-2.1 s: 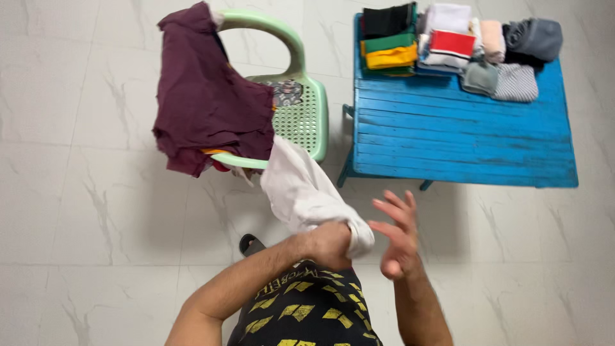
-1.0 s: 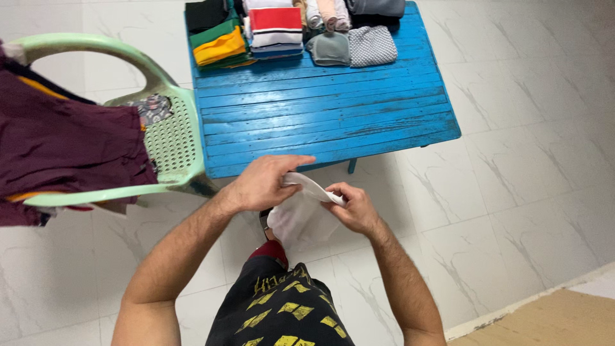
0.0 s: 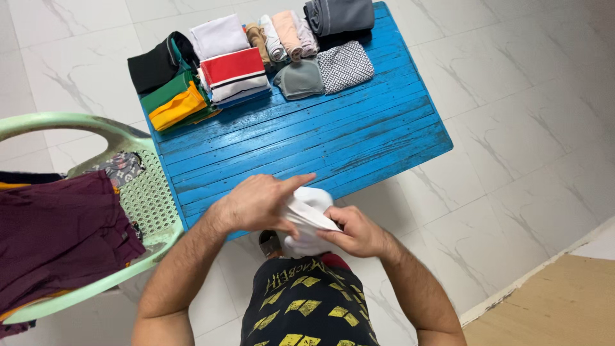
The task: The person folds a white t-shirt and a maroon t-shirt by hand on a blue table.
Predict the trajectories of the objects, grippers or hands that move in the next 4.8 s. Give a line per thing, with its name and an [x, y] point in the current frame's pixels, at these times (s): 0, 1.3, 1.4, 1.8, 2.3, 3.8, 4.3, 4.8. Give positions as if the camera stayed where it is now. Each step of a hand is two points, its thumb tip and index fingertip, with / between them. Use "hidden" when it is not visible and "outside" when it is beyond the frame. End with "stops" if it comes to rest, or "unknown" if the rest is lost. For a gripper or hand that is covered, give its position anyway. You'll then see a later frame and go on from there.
white t-shirt with photo print: [309, 219] [368, 211] [368, 207] [371, 176] [357, 187] [295, 142] [292, 163] [295, 163]
left hand: [293, 236]/[312, 177] [376, 211]/[376, 195] [384, 165]/[396, 116] [378, 142]/[380, 133] [361, 160]/[352, 158] [212, 119]/[194, 109] [262, 206]/[239, 197] [224, 191]/[206, 197]
right hand: [320, 236]/[323, 229] [384, 142]/[379, 142] [379, 151]/[373, 155] [374, 168]/[379, 144] [363, 157]/[356, 148] [341, 93]/[347, 78] [335, 173]/[341, 154] [360, 144]/[378, 141]

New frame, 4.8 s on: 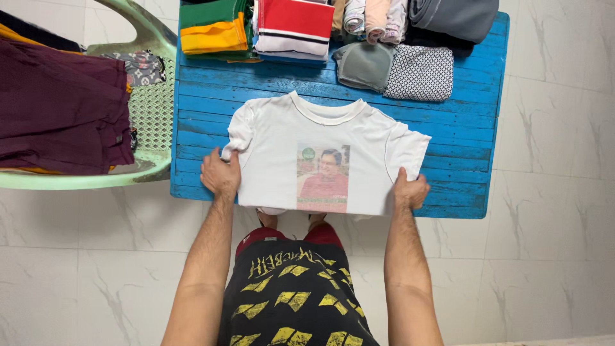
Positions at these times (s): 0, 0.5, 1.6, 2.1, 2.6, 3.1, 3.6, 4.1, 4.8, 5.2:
white t-shirt with photo print: [322, 159] [299, 157] [301, 159] [309, 170] [300, 174] [306, 176] [307, 172] [306, 171] [308, 173] [313, 179]
left hand: [237, 154]/[217, 150] [211, 142]/[206, 148] [274, 193]/[271, 189] [255, 181]/[251, 185] [252, 205]/[248, 204] [263, 217]/[261, 217] [266, 211]/[263, 212] [262, 212]/[260, 213] [270, 223]/[268, 223] [257, 208]/[263, 213]
right hand: [400, 170]/[420, 176] [345, 182]/[349, 176] [279, 177]/[274, 172] [280, 146]/[280, 146] [279, 162]/[273, 150] [312, 175]/[309, 169] [291, 190]/[290, 178] [297, 183]/[295, 175] [317, 197]/[310, 194] [289, 148]/[299, 143]

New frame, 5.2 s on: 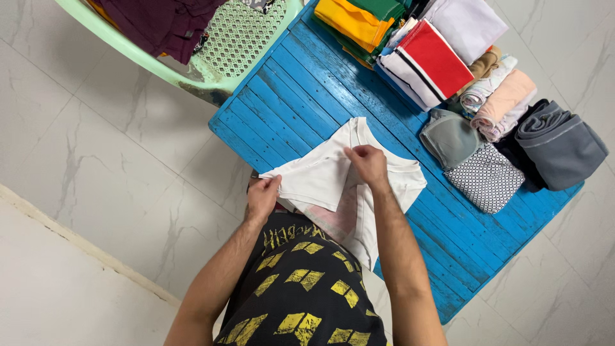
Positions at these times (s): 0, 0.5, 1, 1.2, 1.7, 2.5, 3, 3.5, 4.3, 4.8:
white t-shirt with photo print: [344, 190] [341, 187] [348, 179] [351, 179] [352, 189] [353, 185] [351, 188] [346, 192] [331, 264] outside
left hand: [279, 178]/[279, 185] [268, 164]/[266, 166] [320, 185]/[322, 182] [363, 195]/[363, 187] [410, 195]/[403, 188] [330, 133]/[325, 114] [337, 142]/[327, 137] [356, 181]/[359, 171] [321, 229]/[329, 236] [346, 286]/[342, 289]
right hand: [346, 150]/[355, 150] [332, 128]/[340, 114] [386, 207]/[393, 205] [373, 250]/[390, 243] [376, 258]/[380, 257] [401, 202]/[409, 206] [391, 196]/[407, 195] [356, 197]/[359, 177] [355, 318]/[376, 306] outside

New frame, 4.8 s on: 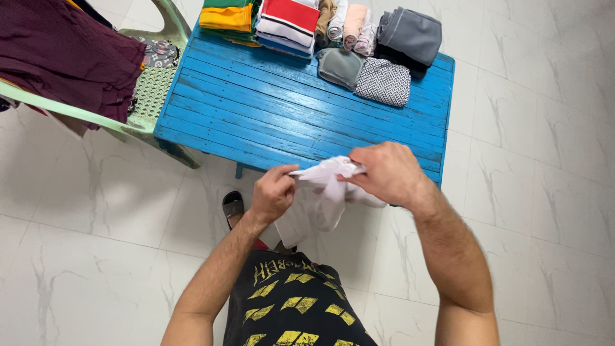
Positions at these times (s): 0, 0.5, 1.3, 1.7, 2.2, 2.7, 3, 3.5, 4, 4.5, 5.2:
white t-shirt with photo print: [322, 197] [335, 187] [351, 180] [341, 177] [309, 181] [315, 161] [316, 163] [308, 168] [307, 172] [303, 169] [298, 164]
left hand: [293, 183]/[290, 186] [321, 207]/[315, 202] [283, 216]/[283, 211] [257, 180]/[257, 175] [233, 153]/[236, 153] [238, 134]/[230, 134] [242, 153]/[234, 155] [225, 175]/[217, 177] [217, 179]/[210, 182] [231, 142]/[220, 142] [280, 172]/[280, 173]
right hand: [337, 179]/[357, 167] [336, 175]/[352, 163] [414, 145]/[419, 158] [425, 151]/[422, 159] [393, 176]/[394, 185] [395, 183]/[410, 186] [385, 196]/[401, 202] [385, 202]/[392, 201] [386, 216]/[390, 215] [346, 164]/[349, 158] [316, 186]/[320, 183]

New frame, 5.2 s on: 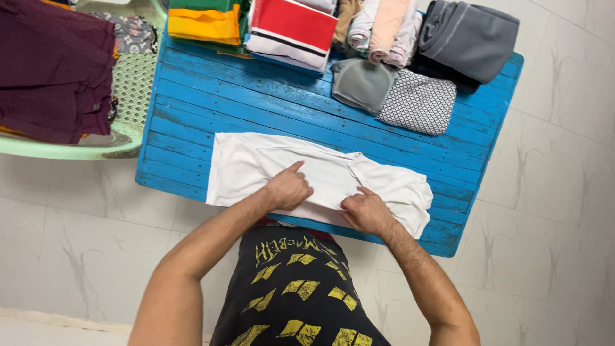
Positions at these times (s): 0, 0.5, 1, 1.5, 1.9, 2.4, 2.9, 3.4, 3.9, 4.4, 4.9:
white t-shirt with photo print: [319, 183] [316, 182] [319, 190] [319, 191] [314, 194] [310, 191] [320, 192] [328, 191] [316, 187] [314, 184] [310, 177]
left hand: [297, 196]/[297, 195] [260, 213]/[257, 208] [260, 229]/[250, 211] [365, 172]/[350, 170] [351, 203]/[342, 208] [352, 163]/[346, 172] [273, 158]/[271, 156] [236, 158]/[229, 163] [226, 125]/[220, 131] [236, 146]/[220, 125] [223, 132]/[202, 117]
right hand: [341, 214]/[345, 208] [368, 208]/[368, 194] [370, 236]/[377, 228] [384, 200]/[387, 207] [394, 216]/[393, 220] [406, 176]/[407, 185] [407, 181]/[416, 176] [377, 172]/[385, 167] [376, 171]/[384, 168] [334, 151]/[333, 150] [341, 138]/[346, 130]

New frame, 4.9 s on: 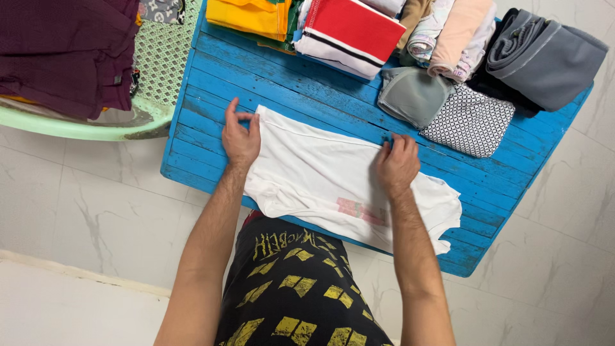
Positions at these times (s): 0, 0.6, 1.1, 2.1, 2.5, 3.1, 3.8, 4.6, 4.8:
white t-shirt with photo print: [346, 181] [346, 186] [348, 182] [347, 175] [359, 178] [349, 179] [342, 174] [347, 171] [347, 171]
left hand: [258, 118]/[237, 99] [283, 230]/[294, 214] [284, 218]/[286, 212] [264, 124]/[256, 112] [309, 157]/[304, 141] [424, 186]/[425, 177] [415, 173]/[415, 161] [321, 182]/[307, 154] [271, 158]/[246, 135]
right hand: [386, 144]/[393, 136] [390, 198]/[391, 194] [404, 254]/[406, 244] [442, 178]/[442, 178] [476, 208]/[484, 207] [437, 202]/[445, 193] [445, 194]/[450, 189] [401, 212]/[423, 197] [401, 213]/[423, 198]

